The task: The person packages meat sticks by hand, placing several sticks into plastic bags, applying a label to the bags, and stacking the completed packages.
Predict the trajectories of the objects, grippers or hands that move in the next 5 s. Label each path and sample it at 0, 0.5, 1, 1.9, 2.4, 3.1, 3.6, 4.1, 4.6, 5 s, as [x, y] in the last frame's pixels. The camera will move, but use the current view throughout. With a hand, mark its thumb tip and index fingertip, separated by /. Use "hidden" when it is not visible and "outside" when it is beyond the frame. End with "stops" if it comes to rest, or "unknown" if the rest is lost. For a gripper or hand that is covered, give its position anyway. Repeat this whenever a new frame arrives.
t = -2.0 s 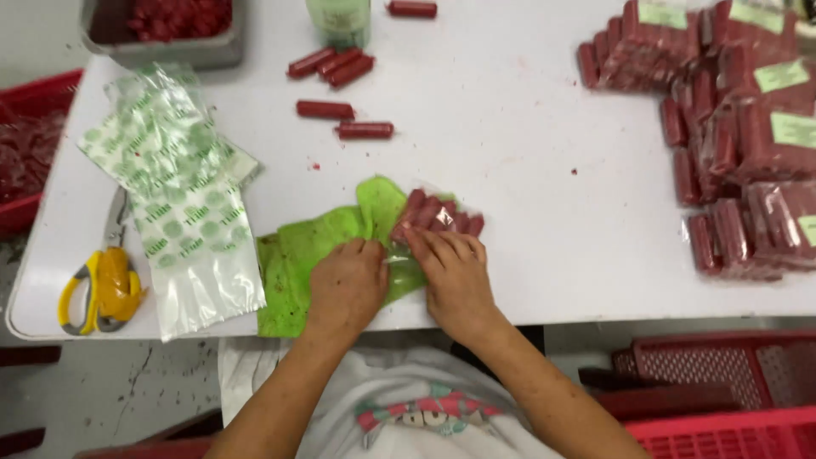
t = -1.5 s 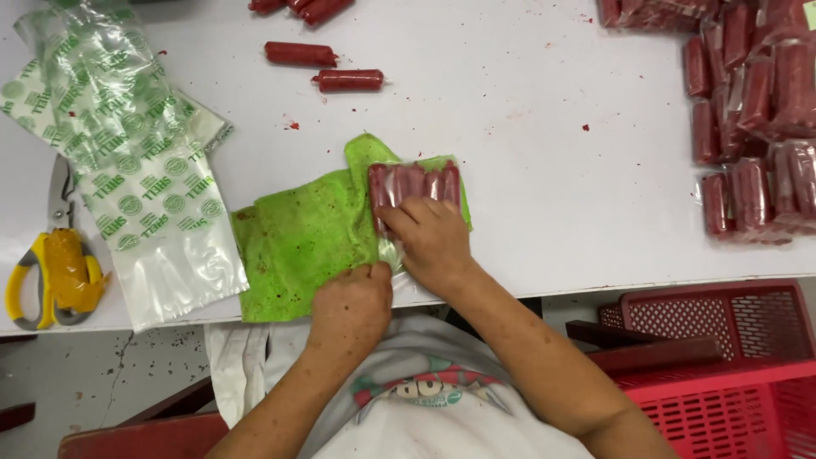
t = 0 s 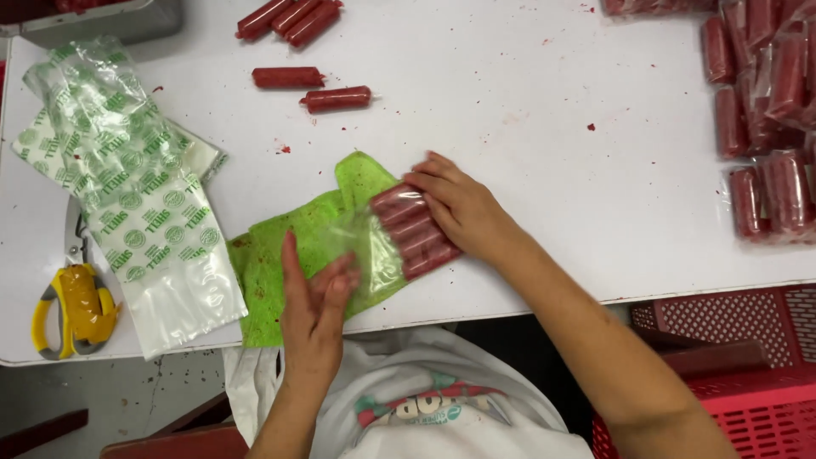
clear bag of red meat sticks: [405, 233] [413, 230] [423, 225] [415, 201] [425, 208] [436, 219] [451, 216] [442, 228] [459, 242] [499, 250]
light green paper label: hidden hidden hidden outside outside [376, 225] [451, 216] [454, 227] hidden hidden
left hand: [345, 280]/[289, 233] [355, 248]/[286, 182] [365, 187]/[366, 174] outside outside [358, 242]/[349, 232] [419, 241]/[420, 233] [397, 280]/[384, 270] [386, 295]/[370, 257] [390, 267]/[403, 245]
right hand: [427, 196]/[407, 180] [422, 278]/[435, 188] [436, 276]/[455, 184] [431, 280]/[446, 191] [436, 272]/[449, 185] [444, 274]/[453, 185] [443, 274]/[443, 198] [398, 184]/[391, 171] [480, 202]/[482, 201] [494, 277]/[499, 213]

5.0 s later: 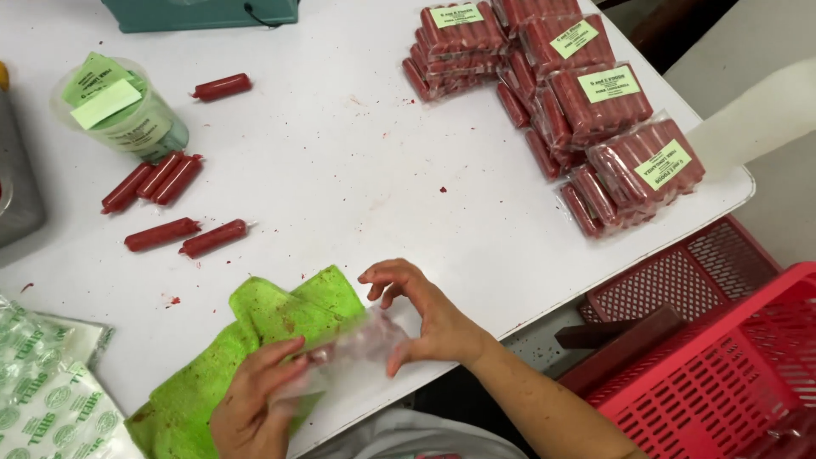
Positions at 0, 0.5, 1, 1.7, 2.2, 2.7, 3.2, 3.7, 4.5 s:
clear bag of red meat sticks: [351, 353] [337, 352] [326, 354] outside [409, 25] [421, 26] [433, 28] [445, 29] [445, 29]
light green paper label: hidden hidden hidden outside hidden hidden hidden [449, 16] [449, 16]
clear plastic bag: hidden hidden hidden hidden hidden hidden [180, 448] [369, 272] [395, 266]
red meat stick: [213, 237] [213, 237] [213, 237] [213, 237] [213, 237] [213, 237] [213, 237] [213, 237] [246, 274]
left hand: [296, 385]/[301, 361] [310, 387]/[245, 354] [324, 381]/[317, 344] [339, 371]/[338, 339] [320, 355]/[322, 331] [170, 446]/[158, 435] outside [346, 344]/[338, 319] [249, 270]/[234, 229]
right hand: [384, 362]/[373, 302] [370, 330]/[368, 270] [345, 376]/[344, 277] outside [471, 11]/outside [327, 241]/[307, 231] outside/[132, 457] [369, 285]/[406, 211] [403, 342]/[398, 325]

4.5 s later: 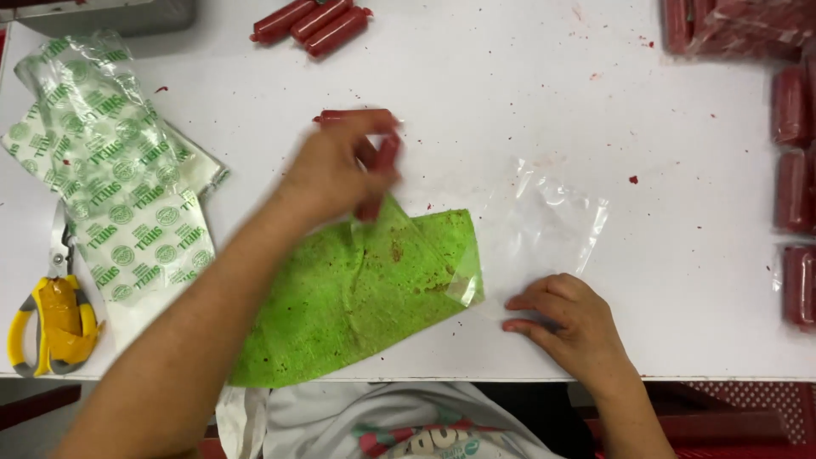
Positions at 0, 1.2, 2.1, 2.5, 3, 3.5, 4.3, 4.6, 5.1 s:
clear plastic bag: [538, 242] [546, 226] [548, 250] [570, 243] [531, 287] [528, 286] [460, 278] [448, 281] [426, 276]
red meat stick: [379, 176] [424, 240] hidden hidden hidden hidden hidden hidden hidden
pair of red meat sticks: [330, 27] [346, 13] [421, 213] [363, 229] [430, 332] [441, 306] [445, 282] hidden hidden
left hand: [392, 178]/[389, 119] [354, 39]/[356, 1] [434, 251]/[448, 208] [366, 286]/[365, 199] [440, 355]/[434, 298] [470, 326]/[444, 269] [431, 360]/[438, 273] [420, 253]/[485, 252] [429, 316]/[426, 292]
right hand: [508, 327]/[511, 306] [531, 310]/[512, 296] [529, 303]/[501, 298] [550, 311]/[550, 242] [471, 338]/[432, 293] [481, 326]/[457, 274] [439, 363]/[389, 310] [397, 375]/[349, 348] [458, 272]/[464, 243]

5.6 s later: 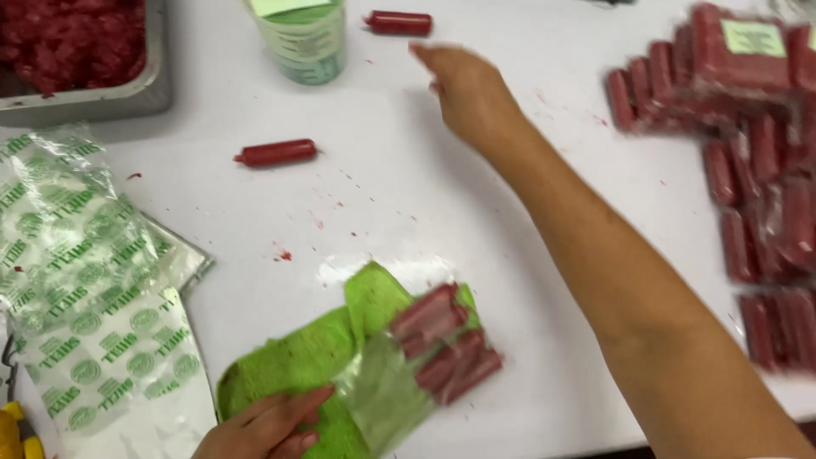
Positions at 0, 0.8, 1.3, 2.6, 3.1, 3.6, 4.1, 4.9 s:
clear plastic bag: [421, 361] [421, 361] [435, 349] [470, 327] [453, 336] [466, 357] [421, 375] [440, 373]
red meat stick: [399, 23] [310, 378] [390, 338] hidden hidden hidden hidden hidden
left hand: [312, 431]/[327, 383] [295, 447]/[280, 398] [410, 381]/[410, 362] [401, 359]/[361, 325] [394, 440]/[400, 444] [458, 393]/[471, 366] [305, 216]/[295, 213] [282, 19]/[275, 34]
right hand: [444, 86]/[416, 47] [467, 349]/[462, 257] [489, 348]/[456, 288] outside/[487, 387] [431, 363]/[415, 359] outside/[436, 449] [449, 373]/[450, 308] [465, 385]/[462, 316]

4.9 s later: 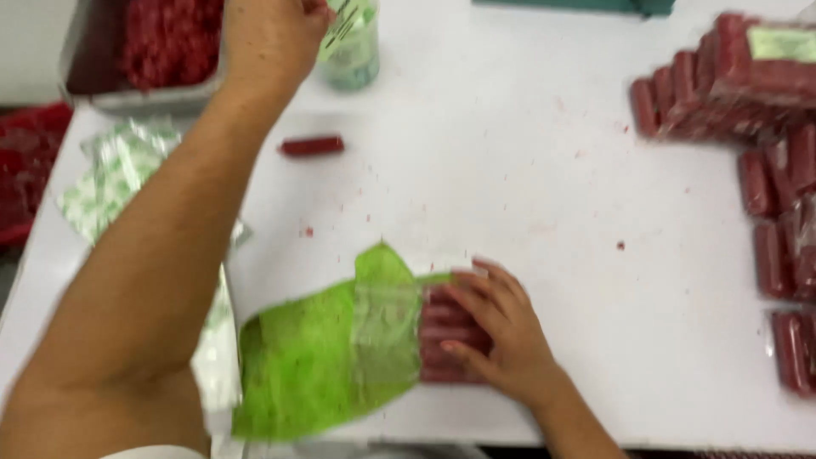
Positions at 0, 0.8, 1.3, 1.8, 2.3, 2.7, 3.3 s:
clear plastic bag: [431, 333] [446, 338] [446, 336] [409, 393] [443, 378] [447, 383] [433, 313]
light green paper label: [340, 26] [432, 337] [454, 334] hidden hidden hidden hidden
left hand: [322, 25]/[316, 36] [423, 330]/[415, 332] [382, 382]/[386, 357] outside/[346, 319] [435, 403]/[398, 345] [427, 376]/[443, 338] [426, 348]/[428, 312]
right hand: [450, 342]/[452, 280] [447, 395]/[453, 279] [436, 285]/[416, 263] [488, 364]/[482, 363] [491, 365]/[510, 283] [471, 428]/[491, 335] [490, 305]/[474, 294]

